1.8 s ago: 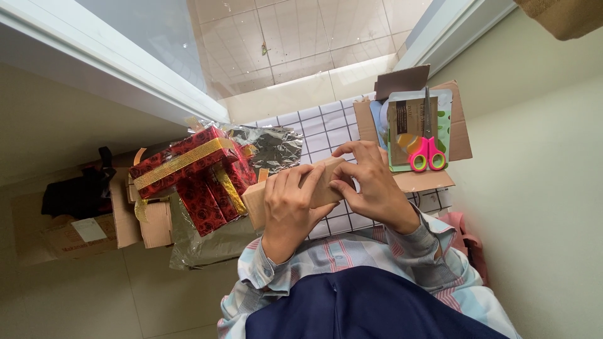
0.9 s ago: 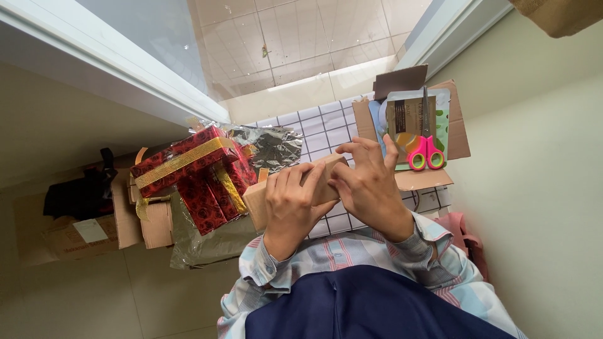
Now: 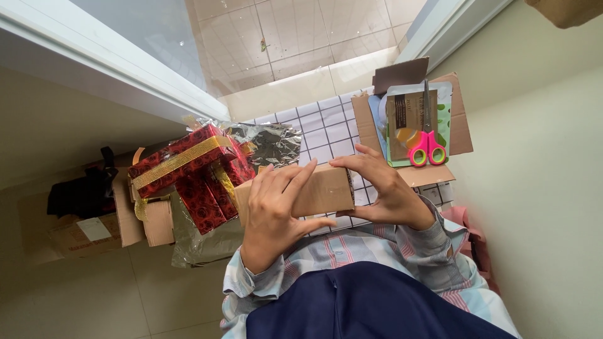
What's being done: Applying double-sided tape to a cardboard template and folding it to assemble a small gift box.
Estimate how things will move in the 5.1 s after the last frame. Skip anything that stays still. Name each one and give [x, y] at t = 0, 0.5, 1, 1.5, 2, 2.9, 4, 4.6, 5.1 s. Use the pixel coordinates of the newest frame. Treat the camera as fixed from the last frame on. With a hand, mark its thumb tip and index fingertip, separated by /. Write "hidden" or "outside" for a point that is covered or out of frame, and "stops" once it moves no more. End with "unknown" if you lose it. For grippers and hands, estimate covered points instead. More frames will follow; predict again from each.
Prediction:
left hand: [338, 223]/[315, 161] [336, 196]/[337, 183] [330, 187]/[330, 187] [323, 191]/[327, 180] [325, 192]/[327, 186] [326, 198]/[321, 193] [328, 196]/[317, 185] [322, 194]/[303, 179] [330, 230]/[319, 174]

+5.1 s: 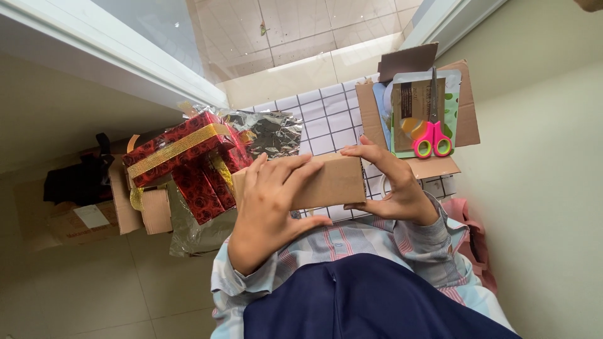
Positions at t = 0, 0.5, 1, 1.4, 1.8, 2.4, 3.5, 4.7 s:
small brown cardboard box: [299, 184] [293, 188] [291, 189] stops
left hand: [332, 223]/[321, 165] [316, 208]/[312, 167] [314, 209]/[308, 168] [314, 210]/[308, 170] [312, 210]/[306, 170] [314, 208]/[307, 168] [314, 209]/[306, 170] [313, 213]/[308, 171]
right hand: [344, 206]/[348, 154] [345, 214]/[346, 182] [349, 226]/[338, 183] [339, 238]/[321, 188] [335, 239]/[319, 190] [336, 236]/[322, 188] [332, 211]/[333, 189] [332, 214]/[337, 187]

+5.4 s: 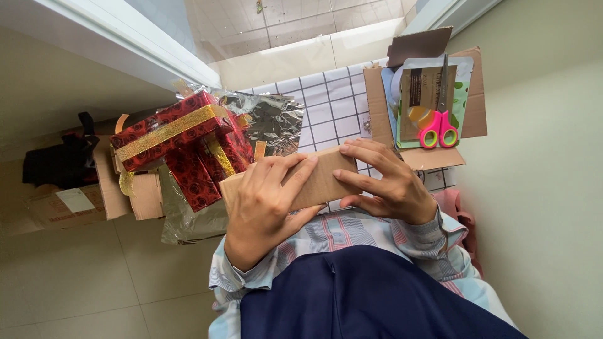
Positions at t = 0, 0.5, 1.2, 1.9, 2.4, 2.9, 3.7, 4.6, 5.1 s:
small brown cardboard box: [290, 182] [289, 184] [287, 186] [287, 185] [286, 185] [285, 188] [286, 188] [289, 176] [305, 174]
left hand: [316, 205]/[316, 160] [315, 206]/[316, 161] [314, 206]/[315, 163] [314, 204]/[314, 163] [313, 206]/[314, 163] [312, 207]/[314, 167] [312, 207]/[314, 167] [311, 194]/[311, 154] [318, 195]/[319, 151]
right hand: [339, 203]/[334, 176] [337, 202]/[332, 179] [332, 205]/[332, 185] [332, 204]/[329, 182] [332, 201]/[326, 183] [331, 207]/[328, 189] [331, 206]/[326, 188] [326, 205]/[326, 171] [334, 197]/[348, 168]

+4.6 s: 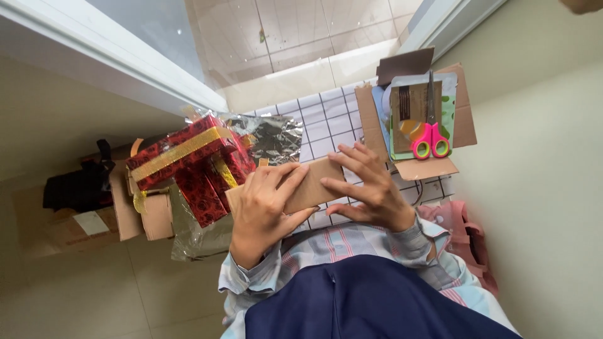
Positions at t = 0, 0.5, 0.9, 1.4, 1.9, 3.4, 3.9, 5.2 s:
small brown cardboard box: [287, 188] [301, 185] [314, 175] [317, 169] [319, 176] [313, 185] [317, 151] [316, 152]
white double-sided tape roll: hidden hidden hidden hidden hidden [308, 136] [322, 149] [324, 173]
left hand: [309, 205]/[306, 168] [315, 206]/[313, 164] [326, 201]/[308, 153] [316, 200]/[292, 152] [323, 208]/[282, 155] [316, 191]/[297, 169] [328, 187]/[312, 178] [322, 190]/[315, 166]
right hand: [322, 214]/[321, 183] [328, 206]/[340, 178] [332, 204]/[352, 165] [329, 198]/[351, 165] [339, 190]/[339, 142] [322, 183]/[316, 161] [326, 185]/[325, 169] [326, 188]/[325, 188]

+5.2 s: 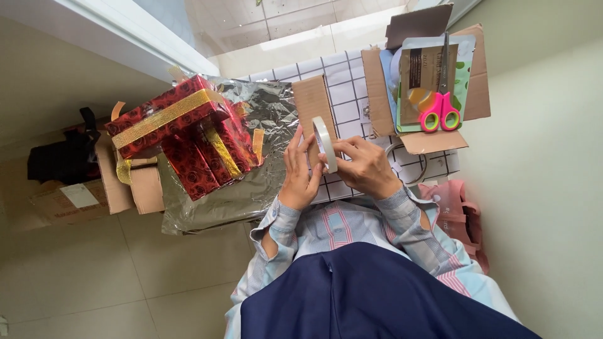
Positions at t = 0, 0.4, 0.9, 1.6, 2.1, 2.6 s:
white double-sided tape roll: [324, 144] [321, 144] [322, 143] [319, 141] [326, 134] [314, 125]
left hand: [321, 163]/[314, 136] [322, 164]/[313, 137] [322, 164]/[314, 138] [330, 165]/[328, 162] [326, 156]/[330, 153] [328, 148]/[330, 142]
right hand: [326, 160]/[325, 159] [334, 155]/[325, 158] [337, 155]/[325, 157] [332, 170]/[332, 168] [334, 170]/[327, 171] [334, 170]/[327, 171]

